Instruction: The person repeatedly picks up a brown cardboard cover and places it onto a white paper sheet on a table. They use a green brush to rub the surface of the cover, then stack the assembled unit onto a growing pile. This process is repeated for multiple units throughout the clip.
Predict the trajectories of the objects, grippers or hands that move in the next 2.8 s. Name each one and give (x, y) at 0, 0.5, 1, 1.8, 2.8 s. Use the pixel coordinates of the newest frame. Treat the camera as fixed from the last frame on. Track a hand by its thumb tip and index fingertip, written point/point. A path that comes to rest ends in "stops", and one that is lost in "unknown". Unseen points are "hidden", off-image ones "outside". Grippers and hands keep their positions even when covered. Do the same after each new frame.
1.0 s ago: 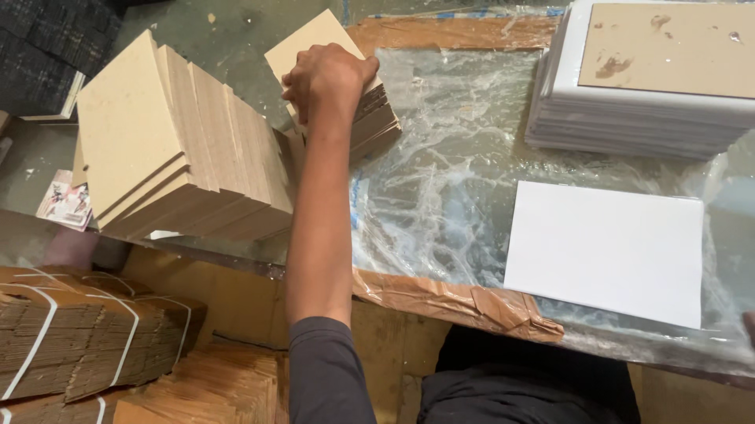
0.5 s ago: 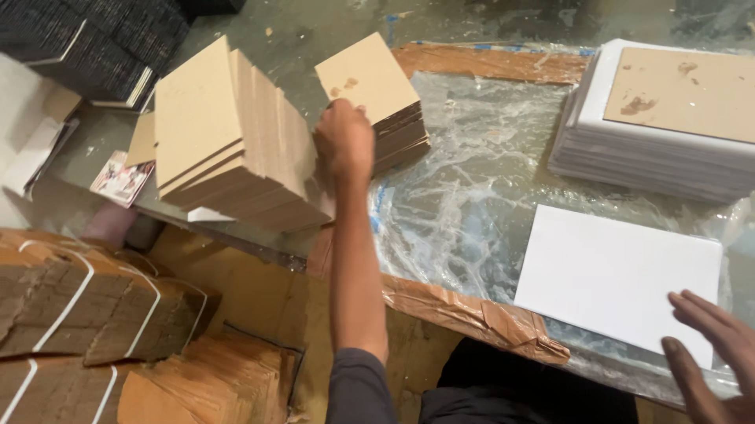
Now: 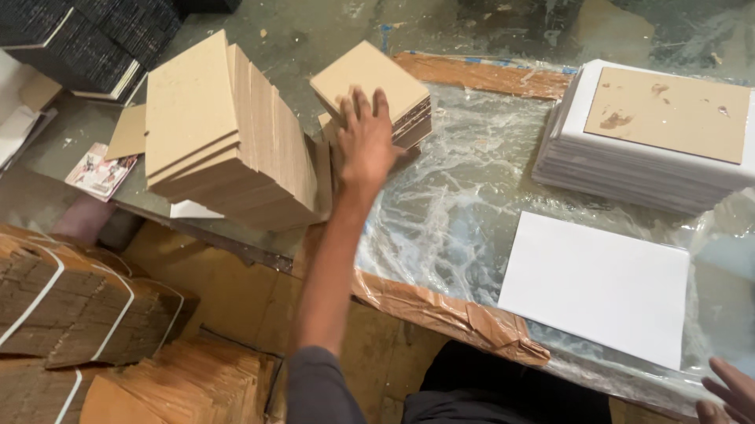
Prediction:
brown folded cardboard cover: (369, 85) (364, 82) (367, 92) (337, 189) (297, 224)
left hand: (404, 150)/(376, 88) (369, 138)/(365, 70) (361, 120)/(375, 94) (285, 263)/(282, 211) (287, 413)/(266, 388)
right hand: (691, 391)/(707, 355) (697, 400)/(704, 357) (695, 383)/(712, 346) (547, 381)/(567, 299) (305, 232)/(310, 186)

